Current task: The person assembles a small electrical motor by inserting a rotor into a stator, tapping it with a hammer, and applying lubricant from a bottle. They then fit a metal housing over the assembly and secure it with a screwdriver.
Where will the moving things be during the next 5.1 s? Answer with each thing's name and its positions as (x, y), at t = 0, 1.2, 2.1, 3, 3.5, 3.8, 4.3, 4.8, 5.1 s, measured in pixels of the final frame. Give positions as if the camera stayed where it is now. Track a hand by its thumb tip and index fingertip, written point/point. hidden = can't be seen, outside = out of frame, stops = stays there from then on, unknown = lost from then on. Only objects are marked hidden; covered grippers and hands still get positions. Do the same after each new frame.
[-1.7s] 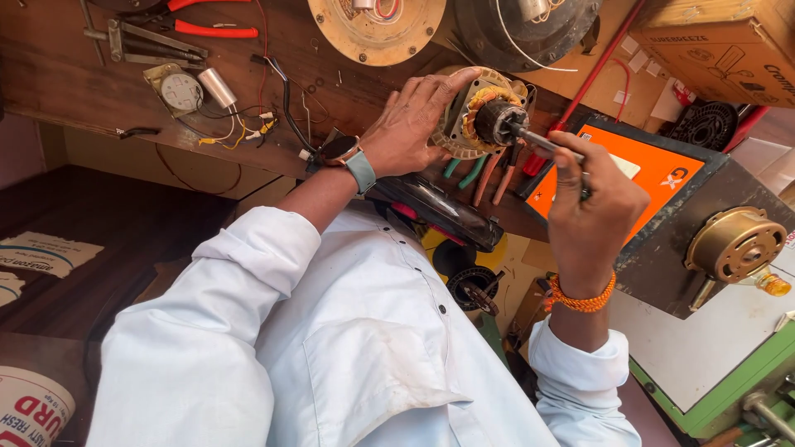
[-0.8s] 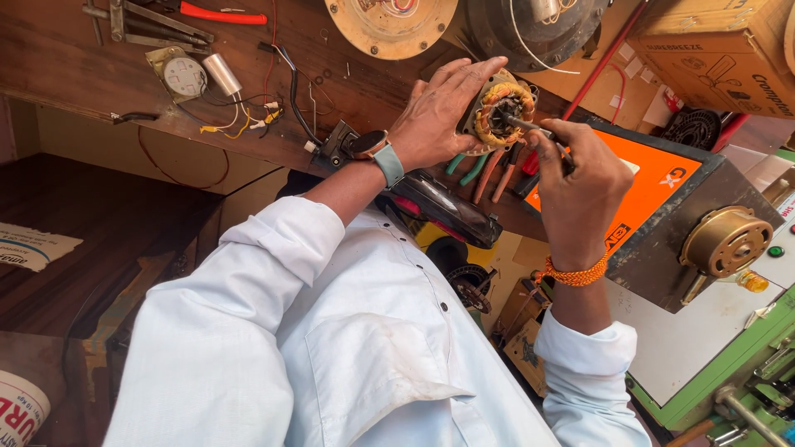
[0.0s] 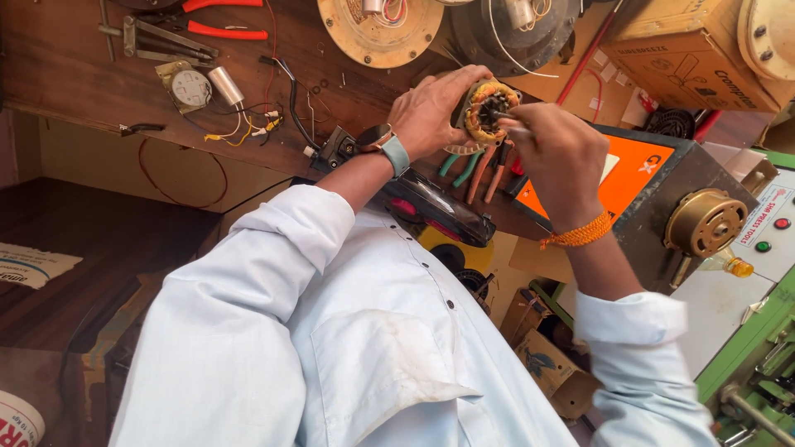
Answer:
metal rotor with long shaft: (496, 113) (477, 114) (472, 125) (472, 107) (488, 111) (486, 111) (485, 112) (487, 117) (488, 119)
stator with copper windings: (487, 110) (479, 113) (475, 122) (470, 106) (476, 113) stops
small black plastic rotor fan: (493, 112) (474, 110) (470, 120) (469, 104) (483, 110) (482, 109) (481, 111) stops
left hand: (477, 147)/(484, 79) (463, 120)/(451, 71) (456, 126)/(461, 69) (457, 108)/(449, 63) (462, 89)/(454, 45) (468, 57)/(458, 56) (478, 94)/(484, 42) (476, 92)/(474, 57) (356, 31)/(390, 48)
right hand: (511, 119)/(521, 115) (441, 138)/(493, 85) (430, 145)/(498, 93) (474, 145)/(524, 88) (507, 124)/(512, 104) (507, 121)/(525, 110) (502, 126)/(539, 120) (519, 127)/(527, 116) (542, 135)/(547, 131)

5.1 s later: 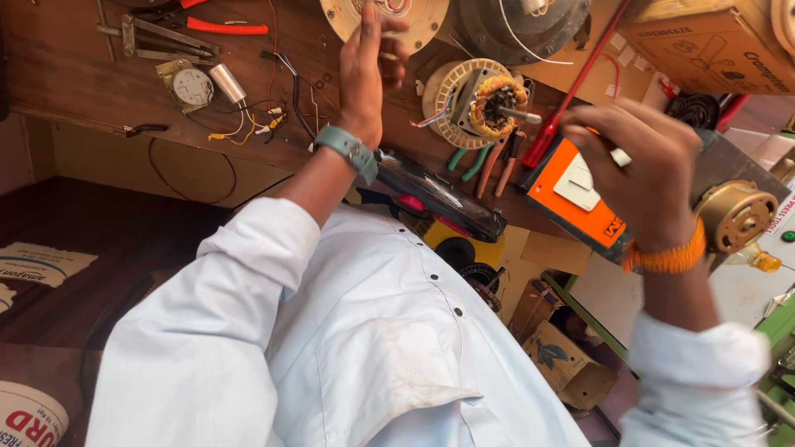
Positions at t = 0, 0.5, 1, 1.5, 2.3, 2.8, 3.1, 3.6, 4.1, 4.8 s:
left hand: (367, 19)/(402, 36) (399, 67)/(395, 82) (412, 61)/(405, 73) (419, 65)/(414, 76) (425, 52)/(420, 61) (466, 181)/(495, 66) (463, 165)/(515, 76) (462, 174)/(513, 82) (431, 56)/(418, 21) (397, 84)/(394, 56)
right hand: (567, 128)/(572, 123) (550, 243)/(534, 244) (540, 253)/(527, 251) (536, 245)/(524, 244) (542, 209)/(528, 208) (537, 155)/(539, 155) (516, 161)/(528, 155) (533, 161)/(532, 160) (537, 167)/(534, 163) (526, 113)/(531, 111)

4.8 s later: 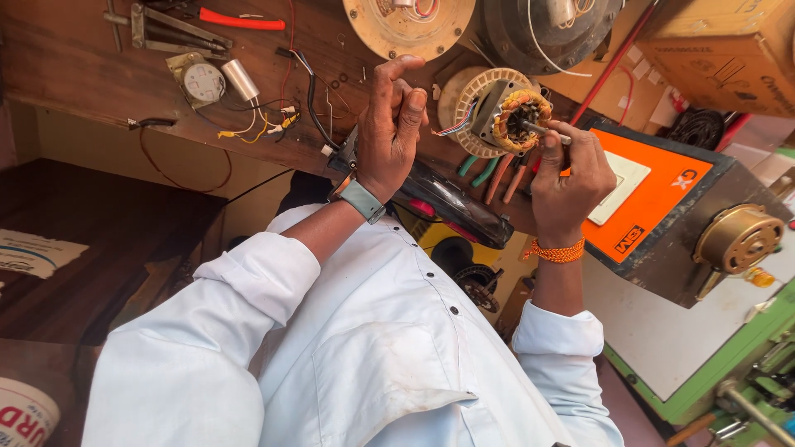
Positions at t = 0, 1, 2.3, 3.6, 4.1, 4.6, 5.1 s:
metal rotor with long shaft: (527, 124) (536, 122) (597, 203) (571, 263) (545, 255) (556, 235) (468, 171)
left hand: (421, 91)/(419, 61) (517, 151)/(565, 56) (560, 206)/(586, 174) (334, 50)/(336, 39) (339, 58)/(326, 17) (372, 59)/(370, 44) (497, 239)/(504, 172)
right hand: (548, 127)/(553, 124) (551, 121)/(557, 124) (671, 240)/(639, 228) (606, 296)/(590, 293) (614, 333)/(588, 307) (618, 293)/(592, 278) (551, 208)/(505, 199)

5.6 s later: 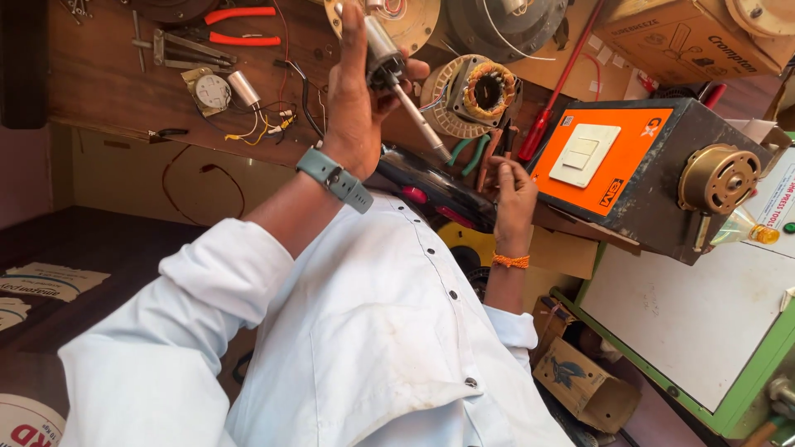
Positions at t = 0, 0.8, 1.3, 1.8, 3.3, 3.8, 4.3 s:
metal rotor with long shaft: (389, 68) (479, 121) (323, 75) (336, 105) hidden (327, 146) (470, 317)
small black plastic rotor fan: (389, 76) (495, 123) (405, 108) (334, 96) hidden hidden hidden
left hand: (347, 31)/(408, 58) (427, 113)/(466, 75) (301, 36)/(347, 60) (291, 59)/(333, 81) unknown
right hand: (504, 165)/(491, 161) (515, 123)/(513, 114) (562, 183)/(541, 186) (529, 210)/(518, 208) (452, 148)/(443, 153) (473, 235)/(463, 233) (466, 440)/(460, 426)

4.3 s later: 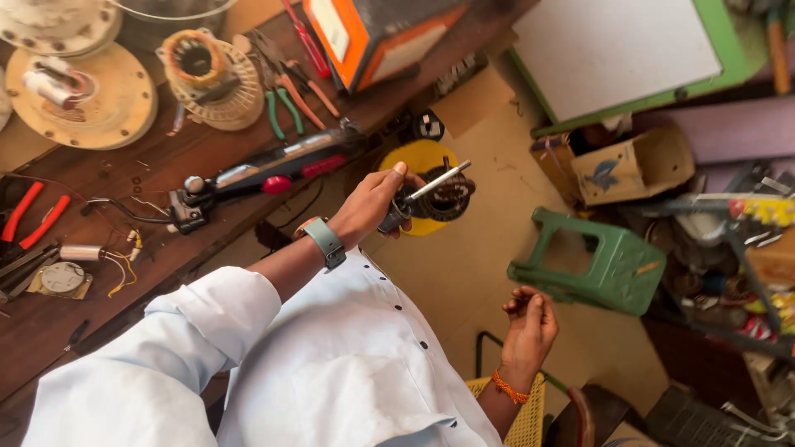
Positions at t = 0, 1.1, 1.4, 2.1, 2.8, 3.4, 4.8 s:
metal rotor with long shaft: (404, 209) (371, 144) (311, 142) (284, 186) (198, 164) (150, 197) (140, 192)
yellow screwdriver with green handle: hidden hidden hidden (444, 68) (359, 169) (276, 214) (344, 151)
small black plastic rotor fan: hidden (369, 137) (308, 138) (278, 182) (189, 166) (132, 212) (89, 172)
left hand: (402, 165)/(420, 188) (355, 101)/(384, 127) (273, 114)/(312, 126) (235, 167)/(277, 165) (127, 137)/(200, 135) (78, 173)/(156, 166) (75, 189)/(138, 176)
right hand: (538, 297)/(525, 292) (458, 120)/(453, 124) (440, 19)/(452, 18) (433, 52)/(436, 34) (409, 179)/(386, 160) (361, 200)/(324, 182) (358, 147)/(351, 137)

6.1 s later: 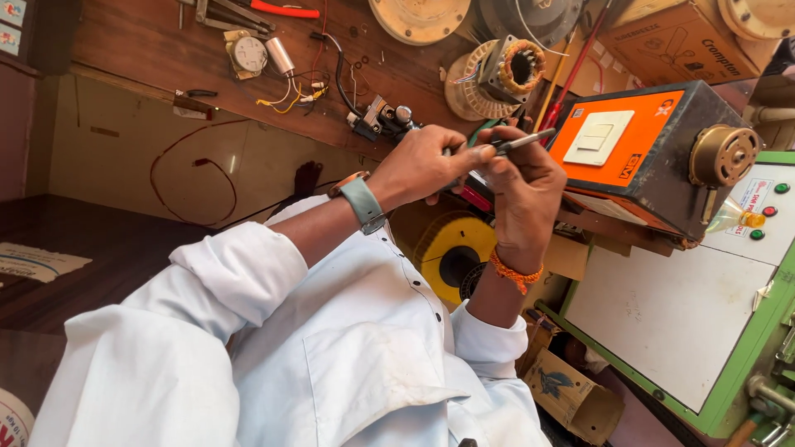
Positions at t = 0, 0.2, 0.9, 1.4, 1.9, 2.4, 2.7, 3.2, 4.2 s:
metal rotor with long shaft: (470, 153) (469, 146) (329, 125) (242, 98) (66, 198) (48, 201) (8, 224) (39, 96) (421, 431)
smartphone: hidden hidden hidden hidden (323, 286) outside outside hidden hidden
small black plastic rotor fan: hidden hidden (410, 77) (360, 83) (360, 83) hidden hidden hidden hidden
left hand: (490, 151)/(461, 180) (498, 150)/(460, 169) (305, 83)/(338, 115) (178, 57)/(246, 73) outside/(62, 173) (11, 198)/(45, 185) outside outside/(44, 82) outside
right hand: (499, 162)/(501, 134) (600, 139)/(594, 116) (412, 68)/(424, 42) outside/(347, 432) (315, 214)/(324, 230) outside outside outside/(105, 7) outside/(429, 422)

